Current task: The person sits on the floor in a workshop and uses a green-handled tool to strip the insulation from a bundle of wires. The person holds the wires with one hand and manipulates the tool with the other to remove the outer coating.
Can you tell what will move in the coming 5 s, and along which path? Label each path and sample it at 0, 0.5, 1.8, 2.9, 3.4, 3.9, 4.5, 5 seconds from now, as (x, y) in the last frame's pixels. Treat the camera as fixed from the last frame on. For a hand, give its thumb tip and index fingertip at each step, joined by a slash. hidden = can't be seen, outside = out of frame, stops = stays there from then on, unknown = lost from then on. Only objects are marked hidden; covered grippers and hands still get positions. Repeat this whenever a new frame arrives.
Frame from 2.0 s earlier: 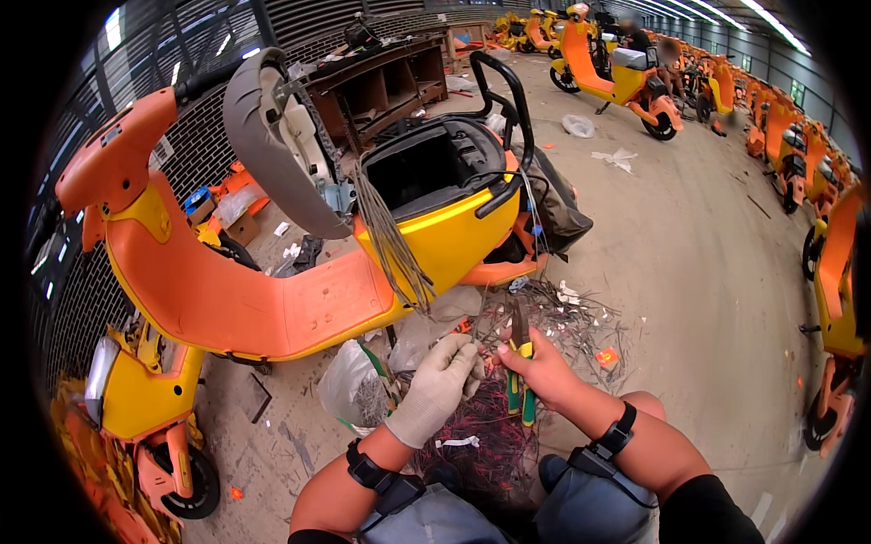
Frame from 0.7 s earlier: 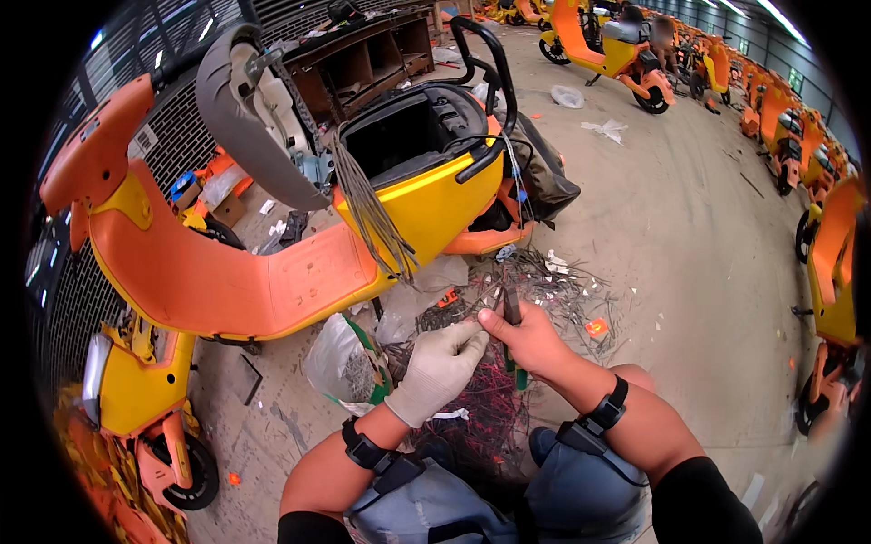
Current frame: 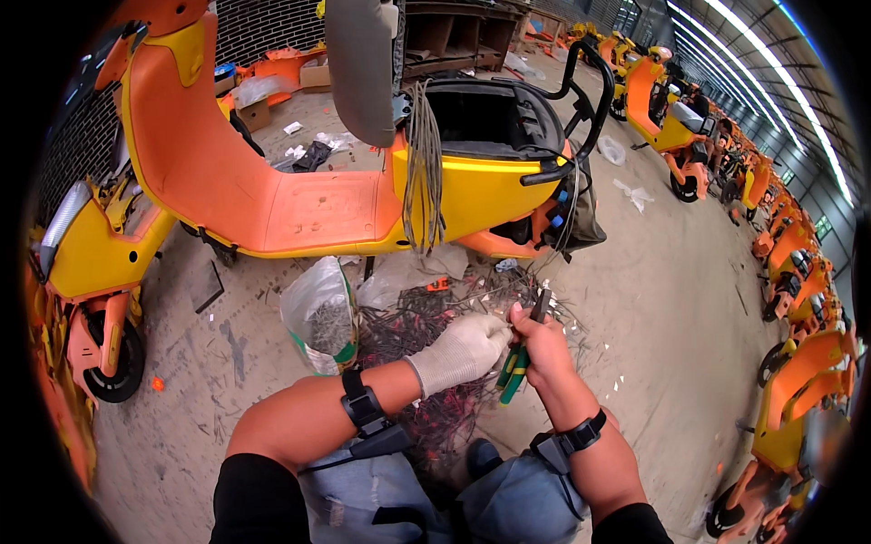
green and yellow handled pliers: (524, 345) (571, 332) (517, 341) (513, 358) (508, 347) (514, 352) (528, 350) (526, 343)
thin insulated wire bundle: (512, 326) (503, 297) (505, 311) (492, 322) (493, 328) (495, 338) (503, 319) (501, 325)
left hand: (507, 336)/(504, 346) (484, 321)/(489, 332) (496, 322)/(505, 335) (485, 312)/(487, 310) (491, 325)/(489, 329) (493, 338)/(490, 339) (498, 321)/(497, 334) (493, 324)/(492, 341)
right hand: (515, 303)/(515, 318) (566, 290)/(563, 308) (512, 301)/(503, 308) (493, 358)/(489, 330) (486, 349)/(488, 325) (490, 350)/(492, 316) (511, 333)/(510, 322) (504, 335)/(507, 320)

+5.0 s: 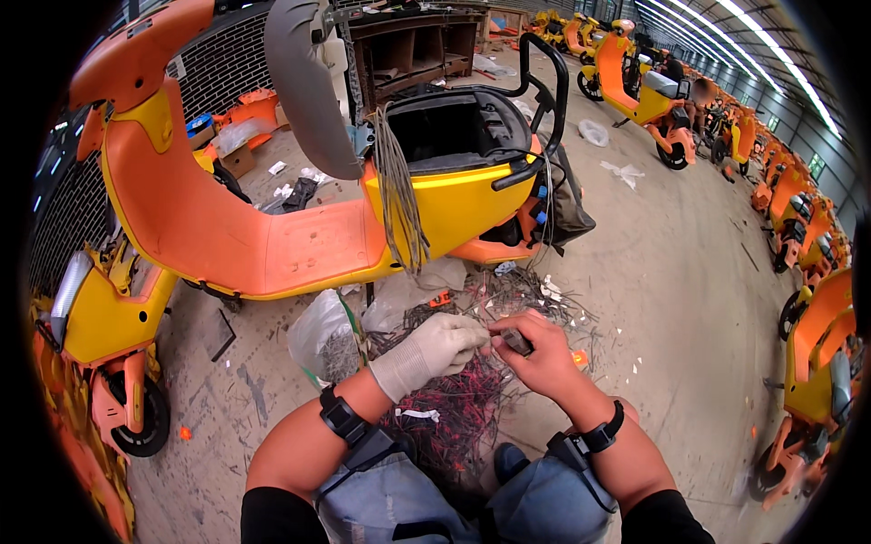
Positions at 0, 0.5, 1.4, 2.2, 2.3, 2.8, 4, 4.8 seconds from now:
green and yellow handled pliers: (521, 347) (524, 354) (538, 347) (509, 365) (509, 368) (508, 365) (525, 358) (517, 348)
thin insulated wire bundle: (493, 333) (495, 340) (477, 316) (482, 335) (486, 345) (489, 350) (500, 332) (491, 339)
left hand: (484, 334)/(487, 350) (484, 335)/(488, 350) (453, 296)/(465, 304) (473, 338)/(475, 327) (483, 348)/(485, 338) (484, 356)/(483, 349) (491, 340)/(495, 341) (482, 339)/(478, 343)
right hand: (498, 342)/(498, 327) (500, 349)/(500, 347) (510, 332)/(514, 328) (481, 369)/(481, 350) (481, 371)/(482, 352) (485, 367)/(483, 324) (502, 348)/(499, 338) (499, 347)/(500, 339)

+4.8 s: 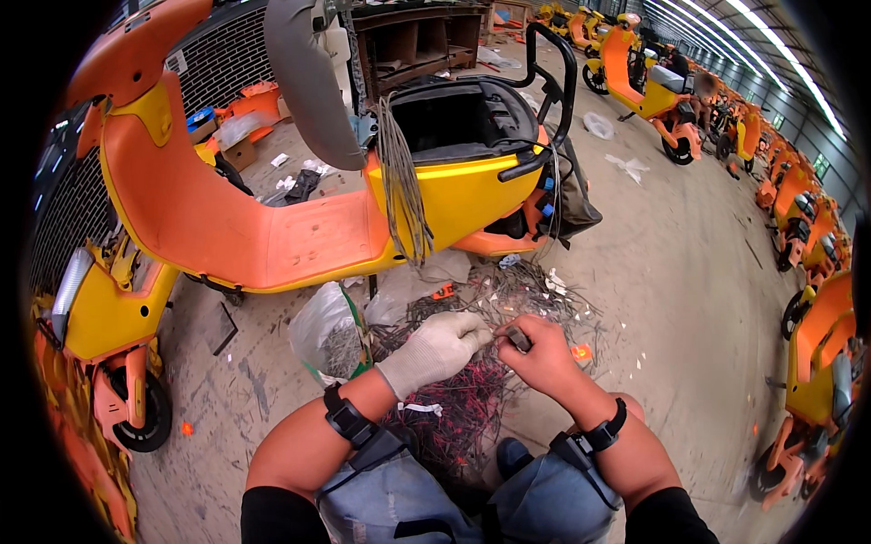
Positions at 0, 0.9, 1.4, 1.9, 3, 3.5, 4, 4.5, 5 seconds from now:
green and yellow handled pliers: (521, 343) (546, 342) (586, 325) (516, 353) (553, 325) (509, 319) (520, 339) (512, 359) (448, 373)
thin insulated wire bundle: (495, 333) (487, 331) (498, 324) (491, 342) (420, 277) (485, 297) (487, 324) (459, 335) (386, 359)
left hand: (486, 334)/(482, 337) (454, 321)/(451, 323) (438, 323)/(435, 327) (480, 343)/(477, 342) (412, 286)/(417, 291) (482, 311)/(484, 308) (487, 352)/(475, 345) (440, 350)/(452, 342) (394, 371)/(397, 356)
right hand: (504, 341)/(504, 334) (529, 350)/(541, 347) (567, 324)/(575, 325) (498, 361)/(500, 340) (537, 329)/(547, 323) (488, 314)/(496, 304) (492, 319)/(496, 322) (472, 325)/(482, 331) (388, 365)/(413, 359)

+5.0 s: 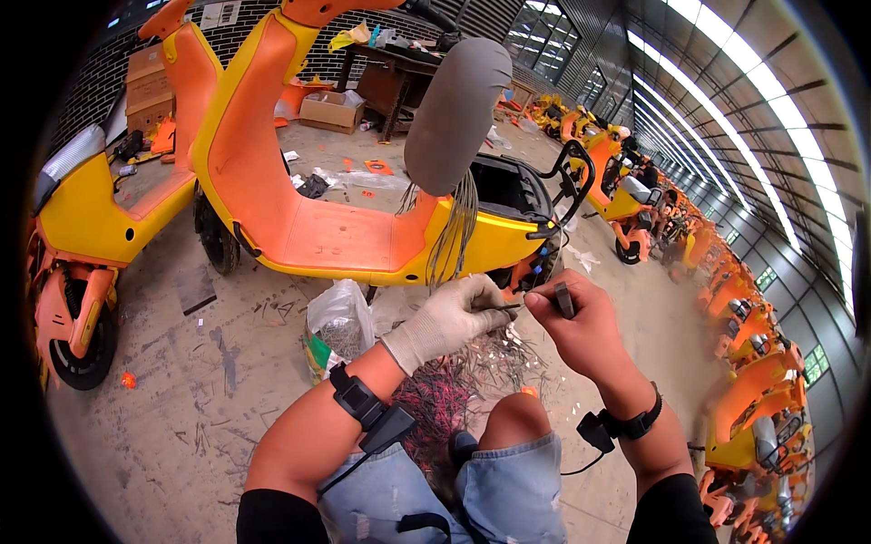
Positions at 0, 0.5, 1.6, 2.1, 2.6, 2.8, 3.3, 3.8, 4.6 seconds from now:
green and yellow handled pliers: (565, 305) (508, 306) (526, 303) (528, 307) (522, 303) (526, 301) (530, 301) (535, 299) (539, 298)
thin insulated wire bundle: (512, 306) (468, 307) (497, 303) (500, 307) (497, 302) (495, 303) (499, 304) (505, 302) (507, 300)
left hand: (508, 317)/(505, 311) (459, 328)/(450, 321) (496, 317)/(494, 318) (494, 321)/(492, 314) (497, 318)/(495, 313) (490, 318)/(486, 316) (489, 311)/(488, 313) (492, 311)/(489, 312) (500, 315)/(497, 314)
right hand: (531, 301)/(538, 302) (476, 291)/(481, 297) (510, 291)/(508, 296) (513, 296)/(513, 302) (509, 293)/(508, 295) (511, 292)/(510, 298) (515, 287)/(510, 294) (519, 285)/(515, 292) (523, 285)/(520, 291)

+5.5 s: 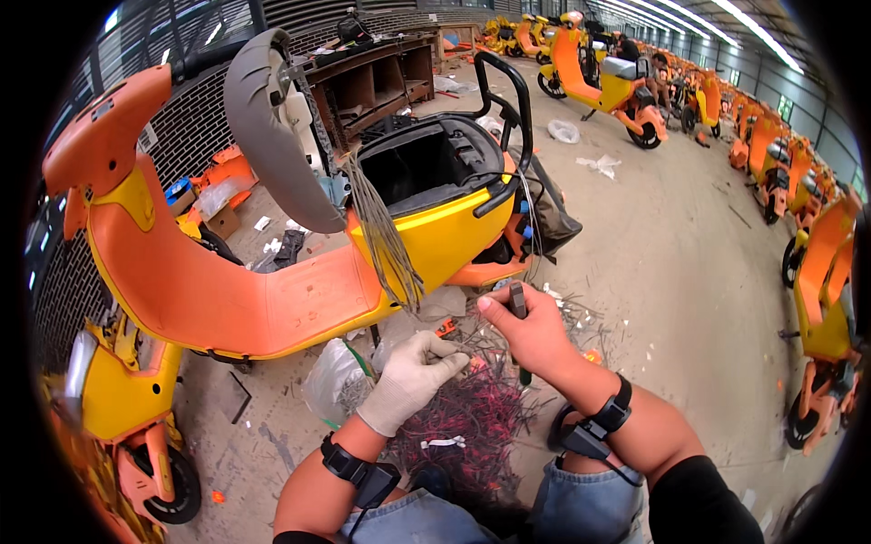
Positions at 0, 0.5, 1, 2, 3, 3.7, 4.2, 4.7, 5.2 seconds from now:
green and yellow handled pliers: (520, 326) (533, 327) (548, 342) (518, 345) (514, 358) (514, 358) (515, 356) (501, 360) (499, 360)
thin insulated wire bundle: (471, 337) (484, 327) (498, 329) (500, 326) (473, 314) (485, 340) (485, 336) (476, 347) (476, 346)
left hand: (459, 358)/(454, 359) (471, 352)/(469, 347) (485, 359)/(465, 355) (485, 342)/(493, 350) (466, 330)/(466, 327) (481, 342)/(482, 340) (480, 344)/(482, 338) (469, 348)/(471, 343) (471, 349)/(472, 348)
right hand: (483, 306)/(487, 308) (501, 299)/(505, 303) (519, 313)/(520, 319) (528, 292)/(517, 297) (511, 377)/(494, 344) (514, 383)/(495, 360) (520, 380)/(497, 356) (498, 379)/(491, 360) (496, 381)/(493, 363)

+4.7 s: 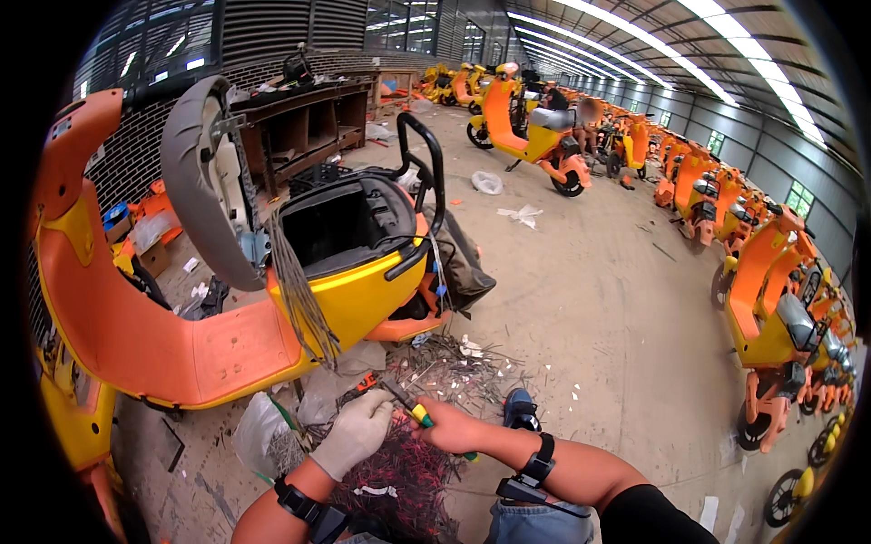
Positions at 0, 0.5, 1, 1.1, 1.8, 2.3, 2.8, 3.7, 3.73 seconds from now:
green and yellow handled pliers: (421, 415) (419, 415) (410, 417) (409, 415) (416, 418) (429, 423) (434, 443) (435, 414) (434, 413)
thin insulated wire bundle: (395, 404) (395, 403) (399, 401) (398, 400) (400, 405) (404, 431) (413, 417) (401, 404) (401, 403)
left hand: (388, 405)/(390, 400) (390, 406)/(391, 405) (387, 411)/(382, 422) (387, 412)/(381, 423) (391, 421)/(397, 425) (399, 431)/(401, 434) (397, 412)/(403, 406) (385, 397)/(374, 382) (385, 399)/(375, 383)
right hand: (419, 433)/(412, 415) (417, 435)/(414, 418) (398, 433)/(410, 417) (396, 432)/(410, 417) (404, 437)/(410, 415) (416, 442)/(418, 421) (427, 458)/(424, 441) (405, 411)/(408, 410) (404, 410)/(408, 410)

